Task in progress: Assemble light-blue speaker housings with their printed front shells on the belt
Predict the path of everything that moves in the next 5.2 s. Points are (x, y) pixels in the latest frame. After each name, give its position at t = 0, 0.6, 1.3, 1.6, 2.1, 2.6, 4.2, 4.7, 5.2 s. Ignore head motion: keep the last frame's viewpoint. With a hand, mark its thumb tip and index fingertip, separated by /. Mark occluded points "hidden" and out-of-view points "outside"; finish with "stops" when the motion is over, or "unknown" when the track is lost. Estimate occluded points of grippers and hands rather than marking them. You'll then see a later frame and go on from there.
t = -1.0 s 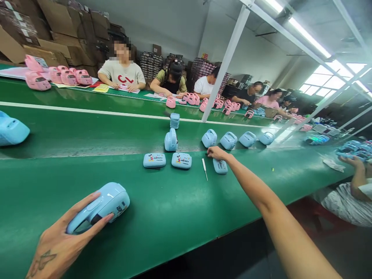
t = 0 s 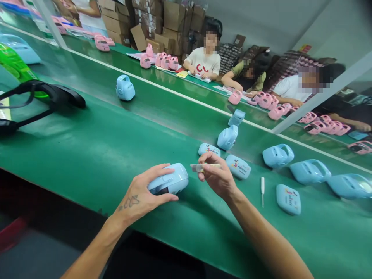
light-blue speaker housing: (170, 180) (173, 177) (172, 178) (172, 177) (175, 173) (182, 173) (174, 166) stops
small flat blade: (203, 167) (203, 180) (193, 185) (193, 184) (228, 191) stops
left hand: (177, 195)/(174, 171) (180, 190)/(178, 170) (180, 189)/(179, 172) (180, 188)/(180, 172) (178, 183)/(178, 161) (184, 189)/(177, 159) (173, 145)/(172, 149) (179, 145)/(180, 145) unknown
right hand: (206, 163)/(203, 164) (189, 185)/(189, 183) (182, 187)/(176, 190) (181, 184)/(175, 189) (224, 185)/(228, 178) (205, 159)/(183, 161) unknown

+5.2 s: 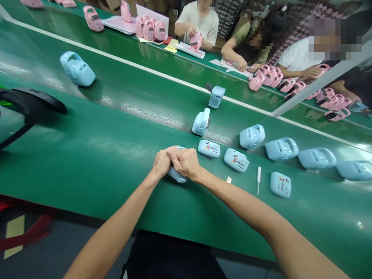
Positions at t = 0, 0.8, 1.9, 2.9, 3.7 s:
light-blue speaker housing: (177, 170) (174, 194) (153, 180) (164, 174) (162, 173)
right hand: (168, 152)/(169, 163) (182, 211)/(176, 180) (161, 203)/(162, 160) (180, 186)/(172, 159) (175, 165)/(167, 164)

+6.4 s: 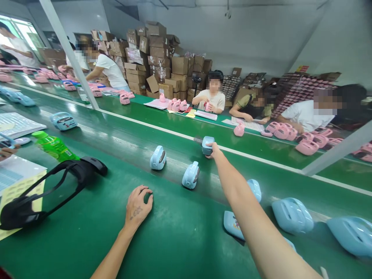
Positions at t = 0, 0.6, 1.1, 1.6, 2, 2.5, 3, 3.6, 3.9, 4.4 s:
stack of printed front shells: (208, 146) (208, 210) (205, 240) (206, 232) (218, 243) (224, 231) (219, 214) (223, 211) (219, 213) (204, 222)
left hand: (150, 195)/(151, 194) (193, 200)/(187, 191) (194, 219)/(189, 221) (197, 245)/(204, 233) (203, 253)/(208, 232) (217, 224)/(215, 217) (206, 217)/(203, 206) (216, 224)/(209, 188) (213, 220)/(214, 198) (204, 234)/(193, 210)
right hand: (206, 142)/(205, 143) (203, 204)/(203, 193) unknown

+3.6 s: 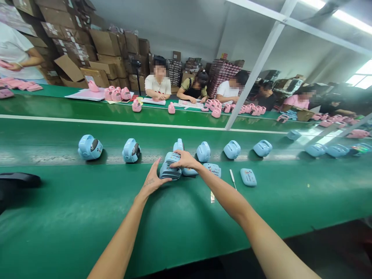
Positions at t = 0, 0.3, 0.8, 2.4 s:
stack of printed front shells: (171, 167) (170, 170) (159, 179) (166, 174)
left hand: (171, 179)/(162, 159) (168, 178)/(168, 165) (163, 188)/(151, 178) (188, 177)/(188, 176)
right hand: (170, 167)/(172, 154) (188, 157)/(189, 150) (189, 169)/(189, 167) (199, 188)/(200, 168)

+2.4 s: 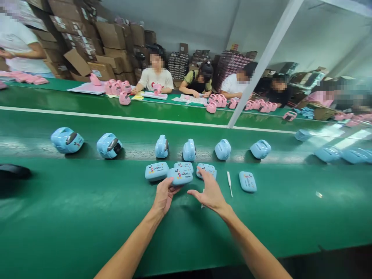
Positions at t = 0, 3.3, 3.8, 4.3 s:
light-blue speaker housing: (189, 150) (163, 150) (124, 159) (67, 171)
left hand: (176, 179)/(179, 177) (76, 257)/(90, 248) (101, 240)/(109, 234) (142, 215)/(144, 202)
right hand: (187, 192)/(192, 169) (159, 148)/(159, 146) unknown

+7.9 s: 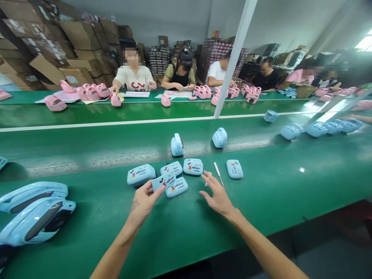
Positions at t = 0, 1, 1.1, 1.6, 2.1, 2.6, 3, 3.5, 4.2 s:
light-blue speaker housing: (177, 145) (176, 143) (170, 147) (108, 185) (97, 200) (84, 242) (89, 237) (94, 232) (103, 232)
printed light-blue front shell: (163, 181) (200, 158) (200, 155) (159, 161) (115, 193) (105, 227) (108, 224) (100, 227) (95, 237)
left hand: (168, 184)/(165, 183) (176, 153)/(175, 135) unknown
right hand: (199, 192)/(198, 175) (215, 153)/(201, 148) (216, 151)/(201, 146) (174, 148)/(160, 148) (112, 195)/(114, 179) (108, 267)/(85, 214) (109, 266)/(90, 213) (109, 244)/(98, 197) (114, 239)/(109, 177)

